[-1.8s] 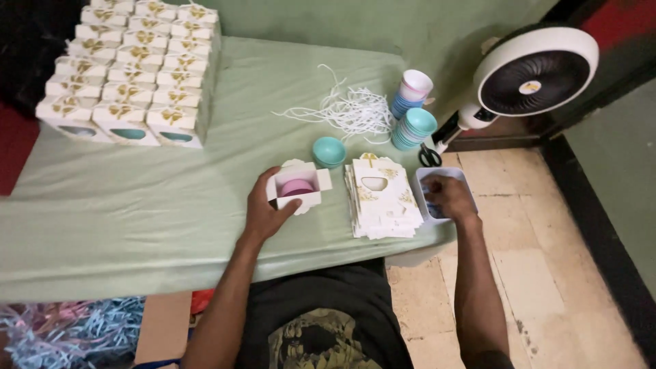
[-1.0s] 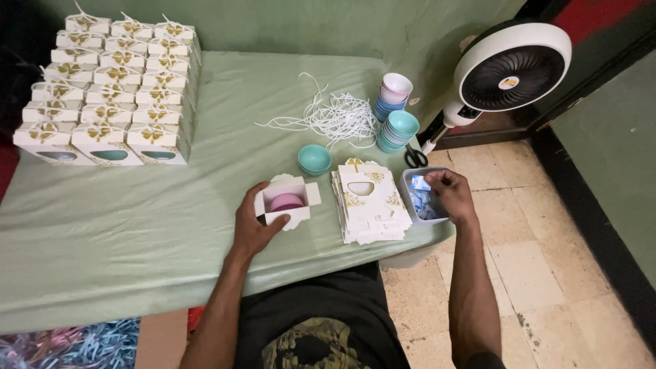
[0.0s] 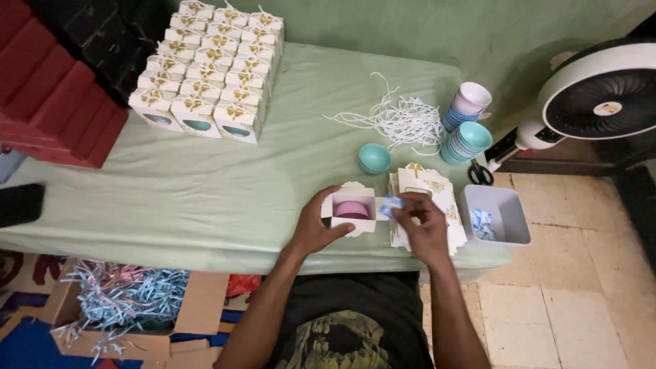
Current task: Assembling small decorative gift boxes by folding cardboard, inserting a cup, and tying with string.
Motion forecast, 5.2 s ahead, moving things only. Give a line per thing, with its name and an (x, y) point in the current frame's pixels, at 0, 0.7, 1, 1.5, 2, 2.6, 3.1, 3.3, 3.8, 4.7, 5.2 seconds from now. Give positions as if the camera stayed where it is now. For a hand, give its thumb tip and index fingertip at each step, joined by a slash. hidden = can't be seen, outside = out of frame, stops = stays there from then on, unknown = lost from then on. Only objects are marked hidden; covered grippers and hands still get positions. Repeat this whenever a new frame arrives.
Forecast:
open white gift box with pink cup: (353, 209) (348, 209) (350, 201) (344, 180) (331, 152) (326, 123) (319, 128) (317, 122) stops
small blue and white packet: (390, 206) (350, 214) hidden hidden hidden hidden hidden hidden hidden hidden hidden
white string: hidden hidden hidden hidden hidden (404, 132) (424, 102) (408, 104) (345, 155) (346, 171) (331, 165)
single teal cup: (374, 158) (374, 158) (374, 158) (374, 158) (374, 158) (374, 158) (374, 158) (374, 158) (375, 148) (409, 135) (409, 135)
left hand: (354, 229)/(336, 188) (354, 230)/(337, 187) (353, 221)/(337, 180) (343, 202)/(328, 167) (330, 175)/(314, 139) (328, 146)/(310, 109) (321, 153)/(302, 109) (319, 149)/(287, 110) (335, 168)/(342, 167) (342, 173)/(346, 163) (343, 174)/(339, 184)
right hand: (392, 211)/(400, 193) (366, 215)/(357, 211) (369, 210)/(363, 205) (413, 163)/(411, 159) (415, 150)/(413, 149) (411, 133)/(409, 134) (447, 88)/(449, 84) (421, 98)/(420, 95) (367, 141)/(367, 118) (350, 130)/(349, 108) (328, 164)/(322, 163)

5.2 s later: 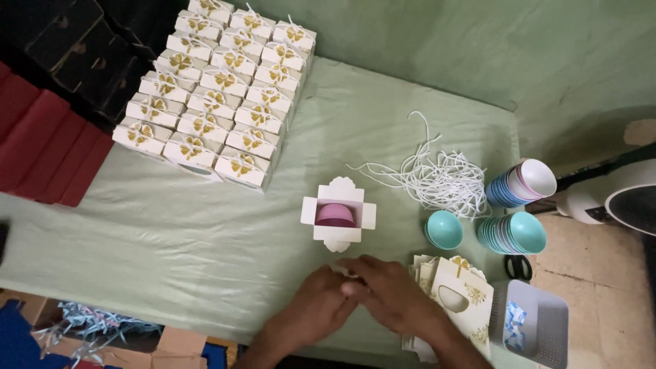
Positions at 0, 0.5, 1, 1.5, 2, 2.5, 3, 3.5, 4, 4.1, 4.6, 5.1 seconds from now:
white string: (348, 274) (358, 259) (361, 258) (368, 256) (403, 257) (397, 260) (399, 271) (417, 275) (419, 274) (419, 275) (391, 268) (392, 274)
left hand: (361, 292)/(355, 297) (339, 264)/(330, 263) (336, 261)/(332, 245) (348, 258)/(351, 229) (360, 241)/(367, 212) (376, 233)/(366, 212) (353, 217)/(348, 225) (359, 220)/(357, 230) (363, 221)/(359, 229) stops
right hand: (345, 285)/(337, 264) (385, 257)/(386, 269) (393, 262)/(392, 258) (355, 260)/(347, 248) (363, 245)/(361, 242) (388, 211)/(384, 213) (366, 216)/(364, 215) (364, 220)/(361, 219) (367, 220)/(363, 217) (367, 220)/(362, 216) (385, 210)/(386, 200) (429, 245)/(431, 242)

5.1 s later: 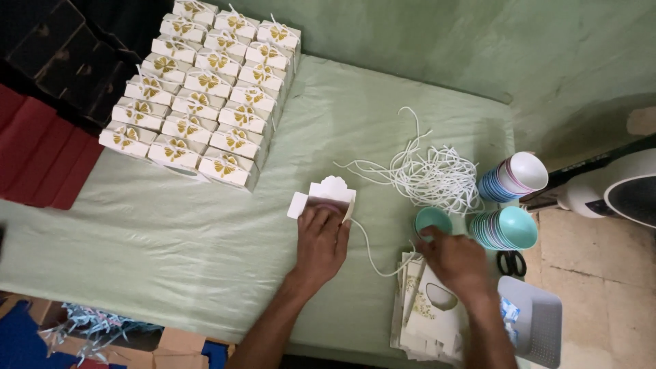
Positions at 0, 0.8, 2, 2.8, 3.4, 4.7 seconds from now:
white string: (377, 272) (371, 225) (362, 217) (364, 220) (356, 221) (359, 224)
left hand: (348, 220)/(344, 226) (336, 214)/(334, 225) (341, 213)/(338, 220) (343, 215)/(341, 218) stops
right hand: (417, 242)/(421, 239) (360, 201)/(358, 194) (348, 214)/(348, 213) (348, 213)/(347, 212) (349, 215)/(348, 215) (351, 214)/(353, 211)

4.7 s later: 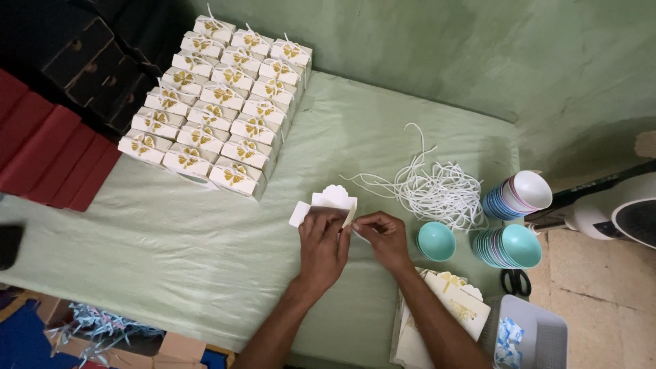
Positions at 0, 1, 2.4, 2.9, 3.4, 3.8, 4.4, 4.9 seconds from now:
open white gift box with pink cup: (331, 213) (335, 216) (333, 221) (327, 222) (325, 220) (319, 227) stops
white string: (362, 236) (354, 229) (351, 222) (331, 214) (328, 205) (305, 212) (309, 214) (311, 212)
left hand: (350, 226)/(346, 228) (347, 228)/(347, 221) (344, 221)/(336, 221) (301, 208)/(302, 207) (301, 210)/(300, 209) (296, 210)/(297, 213) (301, 211)/(302, 221) (300, 209)/(303, 219)
right hand: (355, 226)/(357, 223) (353, 226)/(354, 222) (351, 225)/(353, 229) (354, 224)/(354, 225) (359, 212)/(359, 199) (305, 214)/(296, 212) (316, 213)/(314, 213) (318, 208)/(317, 209)

